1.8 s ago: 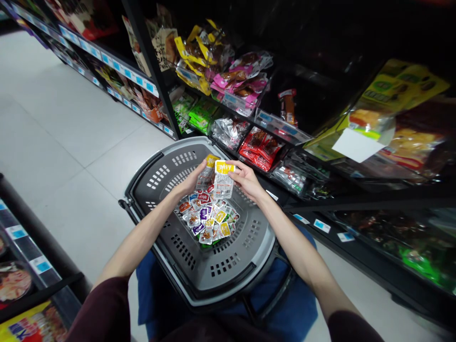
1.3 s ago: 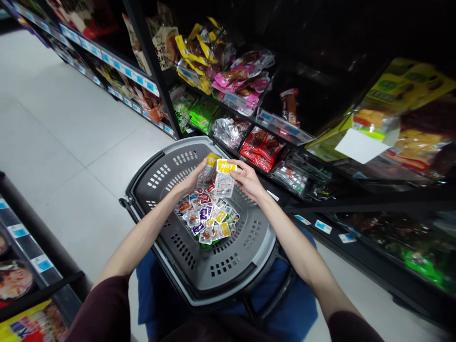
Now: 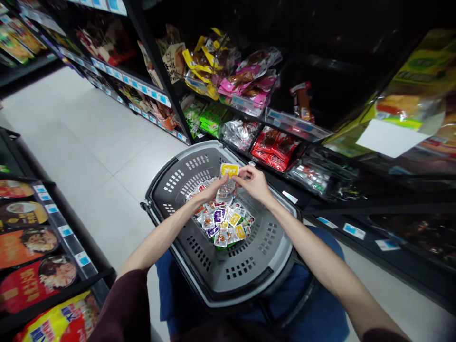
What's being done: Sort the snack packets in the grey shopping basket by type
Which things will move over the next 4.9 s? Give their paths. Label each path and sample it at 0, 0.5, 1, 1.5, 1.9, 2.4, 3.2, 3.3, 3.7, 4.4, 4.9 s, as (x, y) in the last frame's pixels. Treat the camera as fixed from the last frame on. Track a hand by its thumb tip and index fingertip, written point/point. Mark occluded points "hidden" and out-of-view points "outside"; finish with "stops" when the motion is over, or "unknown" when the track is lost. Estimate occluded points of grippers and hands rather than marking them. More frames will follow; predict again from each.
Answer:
yellow and white snack packets: (227, 181) (233, 172) (231, 178) (230, 178) (233, 181) (235, 181) hidden hidden outside hidden hidden
left hand: (230, 174)/(241, 186) (230, 183)/(230, 160) (227, 183)/(238, 166) (222, 184)/(232, 165) (220, 188)/(232, 166) (223, 192)/(226, 179) (219, 185)/(222, 174) (220, 185)/(222, 174) (220, 185)/(221, 177) (218, 190)/(219, 184) (210, 197)/(211, 191)
right hand: (233, 178)/(238, 175) (230, 183)/(226, 176) (227, 180)/(225, 175) (228, 178)/(229, 176) (229, 178)/(235, 177) (235, 182)/(239, 179) unknown

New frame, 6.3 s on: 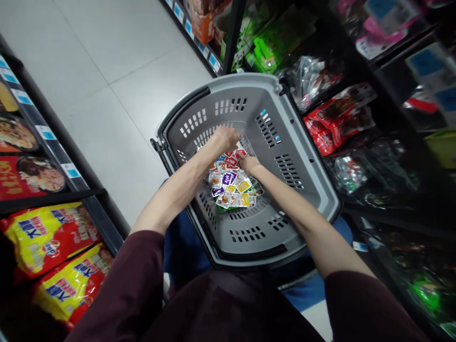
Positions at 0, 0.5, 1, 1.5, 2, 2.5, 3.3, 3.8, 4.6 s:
red and white snack packets: (241, 155) (243, 153) (289, 150) (285, 137) (283, 139) (279, 140) (276, 142) stops
left hand: (237, 148)/(236, 141) (236, 151)/(234, 144) (261, 162)/(248, 156) (256, 149)/(261, 135) (256, 150)/(263, 130) (254, 148)/(260, 132) (250, 152)/(267, 130) (249, 153)/(264, 132) (248, 153)/(264, 135)
right hand: (243, 166)/(239, 166) (250, 162)/(242, 156) (275, 147)/(273, 140) (271, 141)/(269, 128) (274, 132)/(269, 133) (271, 135)/(264, 133) (270, 138)/(258, 134) stops

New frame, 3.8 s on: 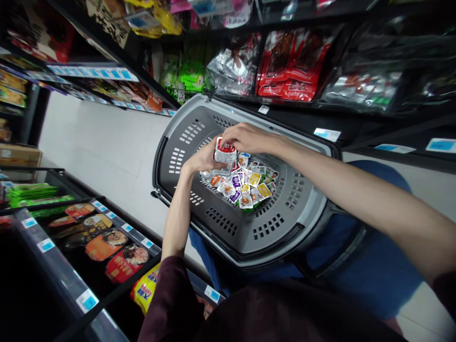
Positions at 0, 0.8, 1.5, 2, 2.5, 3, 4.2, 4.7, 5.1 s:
red and white snack packets: (225, 155) (225, 155) (222, 156) (208, 142) (219, 147) stops
left hand: (227, 166)/(228, 140) (227, 167)/(230, 142) (227, 171)/(234, 134) (201, 131)/(221, 130) (212, 136)/(224, 126) (215, 137)/(213, 117) (204, 130)/(211, 113) (202, 134)/(211, 115) (203, 134)/(211, 116)
right hand: (235, 144)/(220, 151) (235, 144)/(218, 150) (221, 140)/(215, 136) (219, 130)/(222, 129) (219, 127)/(218, 124) stops

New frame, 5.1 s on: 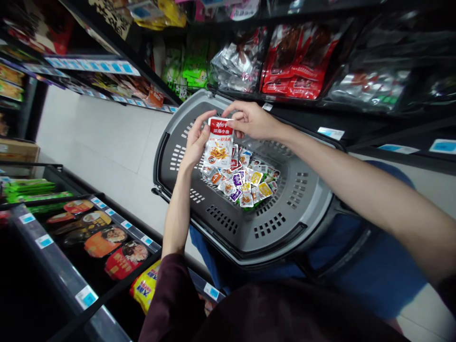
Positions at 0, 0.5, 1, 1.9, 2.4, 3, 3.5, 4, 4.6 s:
left hand: (206, 130)/(215, 112) (210, 131)/(217, 115) (212, 131)/(219, 117) (213, 131)/(220, 120) (215, 131)/(221, 120) (221, 136)/(223, 124) (216, 127)/(239, 143) unknown
right hand: (224, 126)/(223, 120) (223, 127)/(222, 122) (223, 128)/(222, 122) (223, 128)/(222, 122) (223, 127)/(223, 126) (224, 141)/(223, 131) (223, 141)/(229, 134) (223, 130)/(224, 128) (223, 131)/(224, 127)

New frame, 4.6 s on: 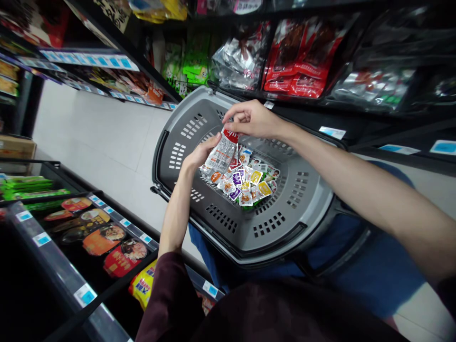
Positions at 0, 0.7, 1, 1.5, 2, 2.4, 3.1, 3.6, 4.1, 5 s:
left hand: (220, 129)/(232, 137) (225, 133)/(237, 139) (225, 133)/(236, 136) (226, 136)/(237, 133) (235, 161)/(242, 142) (232, 159)/(236, 143) stops
right hand: (225, 129)/(225, 125) (224, 130)/(225, 126) (224, 131)/(226, 126) (223, 129)/(224, 126) (223, 132)/(224, 126) (223, 132)/(224, 127) (223, 132)/(224, 128) (222, 125)/(224, 129) (222, 137)/(227, 134) (223, 137)/(227, 133)

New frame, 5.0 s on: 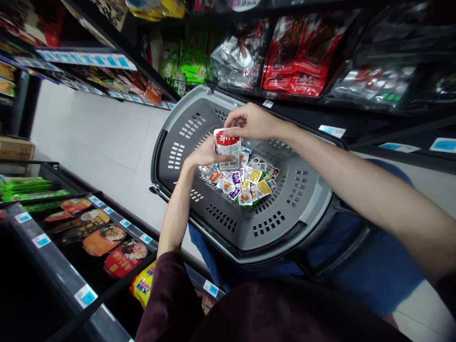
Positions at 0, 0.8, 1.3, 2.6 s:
red and white snack packets: (228, 148) (231, 138) (217, 138) (201, 128)
left hand: (234, 161)/(235, 146) (234, 151)/(229, 112) (222, 133)/(225, 121) (191, 111)/(195, 116)
right hand: (222, 136)/(226, 133) (223, 130)/(223, 123) (221, 118)/(222, 124) (218, 140)/(231, 140)

